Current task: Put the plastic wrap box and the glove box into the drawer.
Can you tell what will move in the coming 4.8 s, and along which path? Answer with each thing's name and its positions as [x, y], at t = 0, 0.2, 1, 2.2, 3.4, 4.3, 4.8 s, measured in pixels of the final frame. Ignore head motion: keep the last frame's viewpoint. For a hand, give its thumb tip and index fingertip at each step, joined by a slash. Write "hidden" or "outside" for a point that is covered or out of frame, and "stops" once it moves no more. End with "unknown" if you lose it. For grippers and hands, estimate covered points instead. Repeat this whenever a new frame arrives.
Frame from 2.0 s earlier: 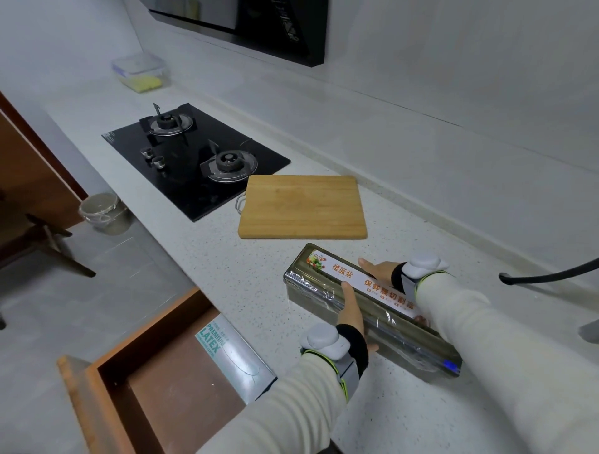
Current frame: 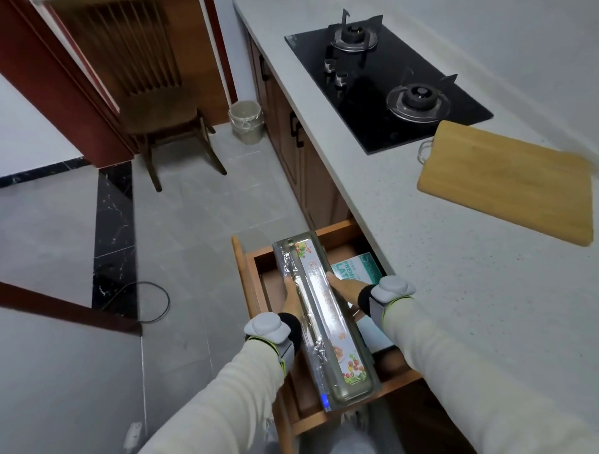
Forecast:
long plastic wrap box: [324, 320] [319, 322] [317, 328] [316, 325] [337, 311] [379, 288] hidden
wooden drawer: [304, 374] [304, 374] [304, 374] [304, 374] [311, 325] [356, 295] [372, 287]
right hand: [324, 273]/[335, 286] [317, 276]/[328, 292] [315, 286]/[321, 296] [328, 289]/[338, 292] [355, 294]/[353, 313] [364, 335]/[371, 341] [374, 329]/[397, 330]

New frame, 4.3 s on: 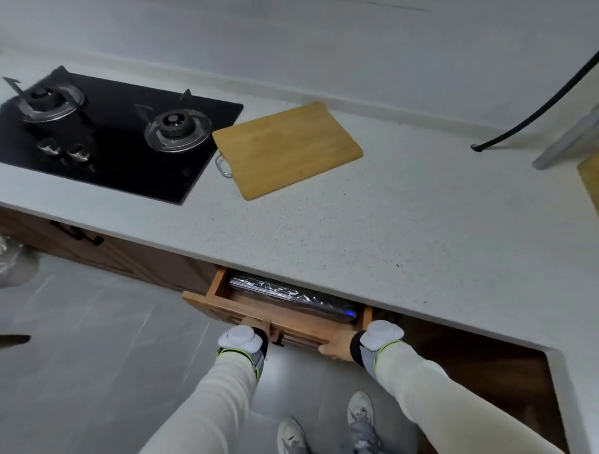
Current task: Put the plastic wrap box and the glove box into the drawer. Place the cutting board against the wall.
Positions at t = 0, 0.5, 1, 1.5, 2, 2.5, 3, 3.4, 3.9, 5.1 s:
wooden drawer: [284, 318] [288, 300] [297, 299] [299, 299] [298, 299] [297, 296] [297, 296] [297, 296] hidden hidden
small light bamboo cutting board: [286, 149] [286, 149] [286, 149] [286, 149] [286, 149] [286, 149] [286, 149] [286, 149] [286, 149] [287, 137]
left hand: [268, 313]/[268, 318] [268, 273]/[272, 293] [274, 265]/[278, 284] [272, 265]/[267, 283] [274, 266]/[275, 279] [265, 266]/[277, 283] [261, 222]/[275, 232] [256, 190]/[262, 192] [219, 169]/[219, 183] [239, 127]/[230, 131]
right hand: [320, 347]/[327, 341] [321, 333]/[332, 313] [324, 318]/[341, 297] [325, 317]/[342, 295] [323, 321]/[336, 307] [325, 301]/[331, 311] [323, 242]/[330, 249] [323, 190]/[328, 197] [271, 163]/[271, 173] [276, 134]/[272, 136]

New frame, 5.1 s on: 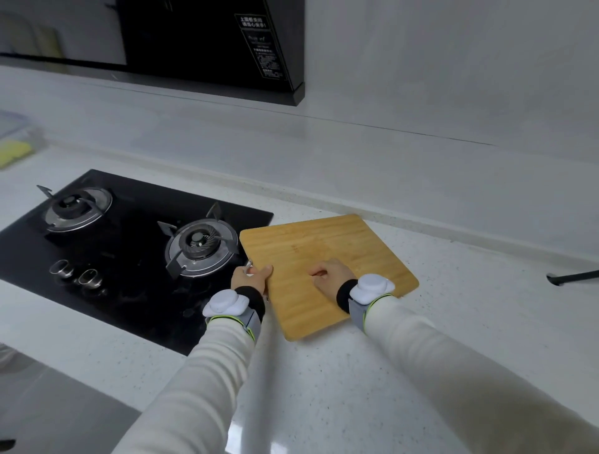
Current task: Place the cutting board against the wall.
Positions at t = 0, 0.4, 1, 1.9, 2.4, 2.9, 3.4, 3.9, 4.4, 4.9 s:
small light bamboo cutting board: [325, 270] [348, 257] [462, 247] [536, 289] [517, 285] [515, 285] outside outside outside outside
left hand: [271, 264]/[260, 269] [304, 230]/[290, 234] [505, 199]/[500, 193] outside [507, 242]/[478, 215] [508, 238]/[477, 223] outside outside outside outside
right hand: [314, 275]/[308, 272] [346, 257]/[341, 248] [529, 236]/[554, 208] outside outside outside outside outside outside outside

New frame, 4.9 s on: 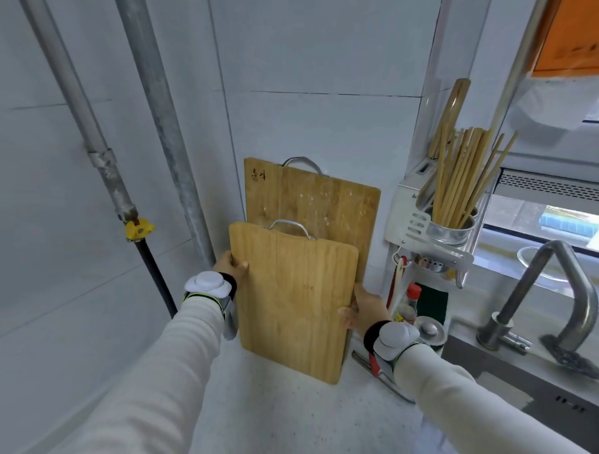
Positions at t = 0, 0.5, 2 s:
small light bamboo cutting board: [292, 301] [295, 289] [307, 288]
left hand: [246, 261]/[234, 256] [251, 246]/[244, 243] [287, 246]/[255, 234]

